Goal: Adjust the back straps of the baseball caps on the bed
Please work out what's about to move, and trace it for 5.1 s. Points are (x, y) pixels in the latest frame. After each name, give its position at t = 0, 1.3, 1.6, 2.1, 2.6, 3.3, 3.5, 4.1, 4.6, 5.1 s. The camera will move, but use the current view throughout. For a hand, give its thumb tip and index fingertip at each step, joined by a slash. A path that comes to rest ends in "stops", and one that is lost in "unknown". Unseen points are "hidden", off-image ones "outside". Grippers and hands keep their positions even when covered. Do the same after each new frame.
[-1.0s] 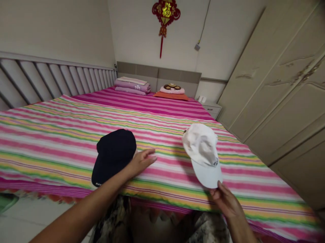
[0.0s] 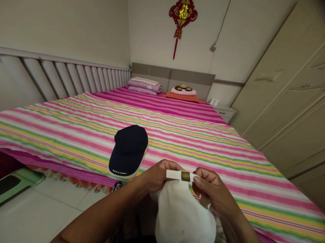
white CK baseball cap: (184, 211) (125, 148) (126, 147) (128, 145) (131, 144) stops
left hand: (183, 176)/(184, 176) (121, 124)/(121, 123) (122, 142)/(123, 142) (124, 141)/(126, 142) (123, 150)/(116, 142) (129, 169)/(121, 156) (133, 191)/(133, 179) (155, 152)/(151, 170) (149, 155)/(146, 165) (116, 159)/(111, 158)
right hand: (194, 177)/(200, 186) (148, 127)/(147, 129) (145, 144)/(143, 148) (141, 147)/(143, 145) (139, 159)/(147, 149) (144, 190)/(141, 178) unknown

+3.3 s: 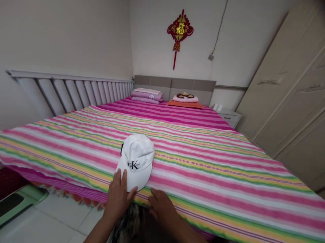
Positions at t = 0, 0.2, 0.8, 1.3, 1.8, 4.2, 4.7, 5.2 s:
white CK baseball cap: (136, 161) (136, 162) (136, 162) (136, 162) (136, 160) (213, 232) (210, 226) (201, 208)
left hand: (134, 186)/(126, 171) (139, 213)/(139, 199) (162, 169)/(158, 190) (155, 172)/(152, 183) (120, 175)/(115, 174) (183, 208)/(184, 210) (180, 206)/(182, 205) (171, 200)/(171, 195)

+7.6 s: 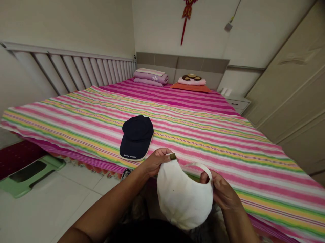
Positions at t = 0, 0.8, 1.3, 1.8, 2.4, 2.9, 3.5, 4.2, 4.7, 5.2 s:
white CK baseball cap: (184, 194) (179, 200) (179, 199) (176, 197) (178, 196) (180, 196) (182, 197) stops
left hand: (172, 157)/(172, 157) (176, 161)/(176, 156) (178, 164)/(180, 157) (178, 150)/(183, 148) (181, 149)/(184, 145) (183, 152)/(185, 146) (186, 155)/(189, 147) (185, 156)/(184, 141) (186, 158)/(183, 156) (181, 155)/(176, 159)
right hand: (215, 180)/(204, 178) (198, 162)/(194, 172) (190, 161)/(190, 166) (193, 154)/(195, 161) (195, 154)/(199, 162) (194, 156)/(198, 164) (194, 157)/(198, 165) (192, 159)/(195, 164) (191, 159)/(192, 164) (191, 162)/(186, 170)

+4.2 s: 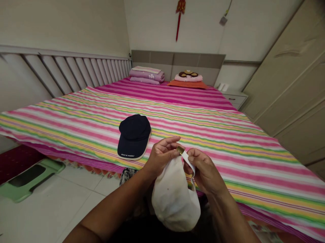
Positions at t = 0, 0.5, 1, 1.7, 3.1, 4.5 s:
white CK baseball cap: (175, 195) (177, 195) (177, 194) (177, 197) (183, 200) (186, 201)
left hand: (180, 153)/(179, 138) (181, 154)/(179, 152) (176, 152)/(172, 156) (177, 156)/(176, 161) (166, 151)/(166, 153) (179, 159)/(181, 156)
right hand: (187, 155)/(190, 160) (186, 155)/(188, 160) (186, 157)/(182, 166) (184, 159)/(186, 171) (213, 175)/(197, 177) (186, 162)/(191, 170)

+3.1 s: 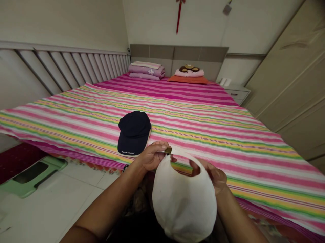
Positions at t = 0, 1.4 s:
left hand: (166, 149)/(166, 150) (180, 157)/(181, 153)
right hand: (215, 172)/(198, 174) (187, 159)/(192, 168)

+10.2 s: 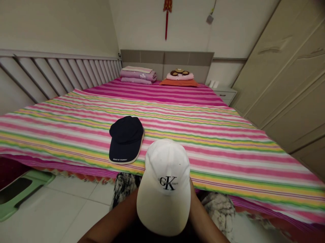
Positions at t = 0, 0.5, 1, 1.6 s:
white CK baseball cap: (165, 185) (166, 186) (178, 180) (182, 181)
right hand: (180, 166)/(170, 165) (191, 165)/(175, 164) (205, 162)/(183, 158) (211, 163)/(190, 158)

